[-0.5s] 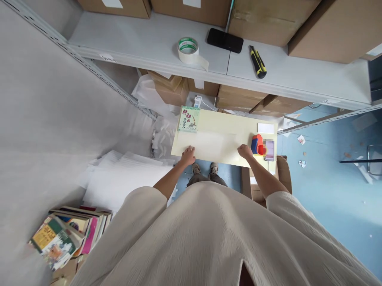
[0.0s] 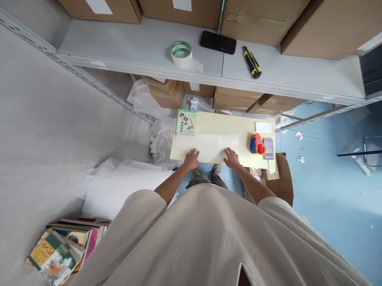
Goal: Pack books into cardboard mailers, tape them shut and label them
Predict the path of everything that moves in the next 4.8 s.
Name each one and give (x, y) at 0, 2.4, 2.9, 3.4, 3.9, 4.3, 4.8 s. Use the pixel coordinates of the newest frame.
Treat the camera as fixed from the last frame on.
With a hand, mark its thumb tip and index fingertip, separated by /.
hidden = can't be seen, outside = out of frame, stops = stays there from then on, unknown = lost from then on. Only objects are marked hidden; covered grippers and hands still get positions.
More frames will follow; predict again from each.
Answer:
white foam wrapping sheet: (210, 148) (201, 149) (201, 149) (201, 149) (201, 149) (201, 149) (227, 147)
green paperback book: (187, 122) (187, 122) (189, 117) (213, 128) (208, 145) stops
left hand: (196, 161)/(199, 152) (197, 150)/(191, 134) (196, 150)/(190, 133) (194, 150)/(191, 141) (190, 149)/(190, 142) (202, 156)/(201, 145) (203, 161)/(202, 146)
right hand: (223, 159)/(224, 150) (193, 125)/(196, 126) (194, 119)/(197, 121) (219, 132)/(221, 134) (212, 149)/(214, 151) (229, 151)/(231, 148) (235, 152)/(237, 151)

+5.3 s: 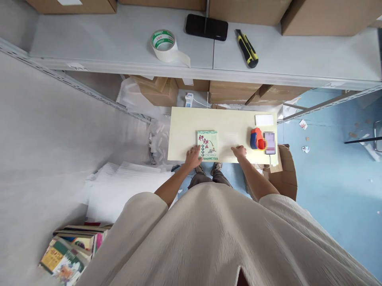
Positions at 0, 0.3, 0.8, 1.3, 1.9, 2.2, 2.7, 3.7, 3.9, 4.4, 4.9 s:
white foam wrapping sheet: (226, 145) (223, 144) (209, 140) (208, 144) (208, 143) (222, 141) (219, 141) (202, 142) (203, 142) (202, 142) (190, 130)
green paperback book: (207, 146) (206, 145) (205, 146) (207, 145) (208, 143) (221, 143) (218, 142) (203, 142) (203, 142) (202, 142) (190, 130)
left hand: (201, 158)/(200, 146) (199, 155)/(203, 145) (197, 152)/(199, 141) (200, 154)/(205, 146) (204, 155)/(206, 146) (217, 152)/(218, 144) (219, 142)/(216, 144) (194, 147)/(190, 141) (194, 148)/(189, 143) (198, 149)/(197, 146) (186, 139)/(182, 132)
right hand: (232, 149)/(236, 147) (227, 148)/(230, 144) (204, 151)/(205, 146) (217, 148)/(216, 145) (213, 147)/(217, 147) (226, 145)/(230, 146) (221, 137)/(222, 144) (206, 143)/(206, 145) (212, 145)/(213, 146) (208, 149)/(212, 148) (197, 137)/(200, 138)

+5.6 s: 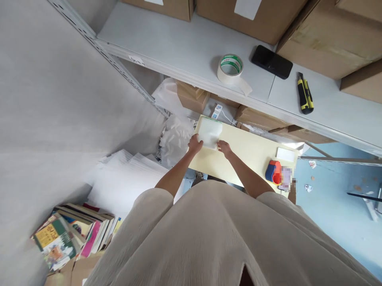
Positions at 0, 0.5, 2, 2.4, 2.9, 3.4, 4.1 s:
brown cardboard mailer with white label: hidden (100, 269) (100, 269) (100, 269) (100, 269) (113, 264) (101, 274)
left hand: (201, 142)/(199, 134) (204, 158)/(203, 150) (183, 230)/(180, 222) (154, 273)/(151, 264) outside outside outside
right hand: (216, 143)/(217, 142) (223, 159)/(224, 158) (191, 217)/(191, 212) (153, 264)/(155, 257) (125, 281)/(128, 271) (120, 276)/(124, 269) unknown

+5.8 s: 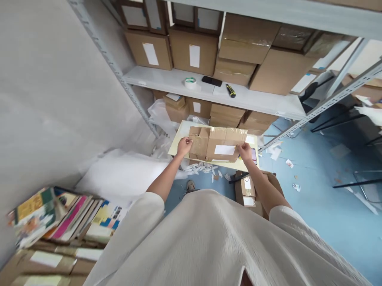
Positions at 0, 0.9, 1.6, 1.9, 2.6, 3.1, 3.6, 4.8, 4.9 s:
brown cardboard mailer with white label: (217, 145) (219, 136) (220, 133) (218, 135) (216, 138) (215, 142) stops
left hand: (192, 141)/(191, 142) (207, 132)/(206, 128) (209, 119)/(207, 118) (211, 131)/(210, 127) (208, 135)/(208, 128) (206, 139)/(206, 133) (208, 139)/(209, 133) (216, 143)/(217, 137) (215, 143)/(217, 137)

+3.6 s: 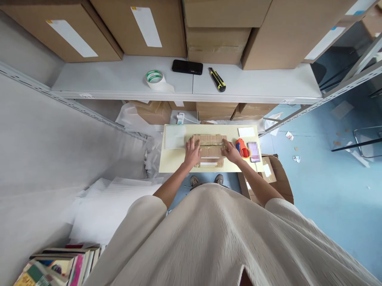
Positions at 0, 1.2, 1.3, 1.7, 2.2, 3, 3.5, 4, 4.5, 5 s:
blue and orange tape dispenser: (242, 148) (249, 146) (248, 145) (229, 133) (218, 139) (223, 143) (210, 145) (207, 144) (202, 144) (200, 144)
left hand: (202, 150)/(202, 141) (212, 154)/(212, 144) (211, 153)/(212, 143) (208, 153)/(212, 145) (208, 154)/(212, 147) (210, 135)/(205, 129) (192, 138)/(184, 134) (182, 142)/(174, 138) (186, 146)/(181, 142) (193, 147)/(189, 144)
right hand: (223, 149)/(223, 139) (240, 150)/(240, 151) (241, 148)/(241, 149) (233, 133)/(232, 136) (222, 145)/(227, 137) (224, 147)/(226, 139) (219, 146)/(220, 138) (225, 145)/(224, 138) stops

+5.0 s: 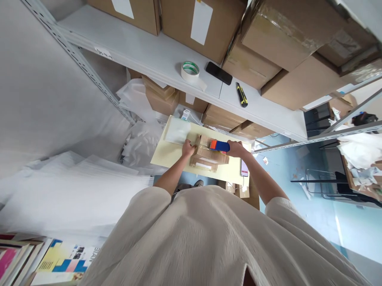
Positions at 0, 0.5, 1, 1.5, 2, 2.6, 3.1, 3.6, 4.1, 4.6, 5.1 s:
blue and orange tape dispenser: (220, 146) (221, 146) (223, 147) (235, 151) (247, 158) (232, 155) (230, 154) (230, 154) (236, 155) (234, 159) (233, 165)
left hand: (195, 147)/(192, 142) (208, 150)/(210, 137) (207, 157)/(209, 139) stops
right hand: (227, 153)/(227, 148) (226, 153)/(227, 148) (229, 157)/(228, 150) (239, 159)/(239, 154) (254, 164)/(251, 159) (237, 162)/(234, 155) (232, 160)/(230, 153) (227, 160)/(228, 154) (237, 155)/(238, 157) (232, 164)/(231, 163) (229, 149)/(227, 149)

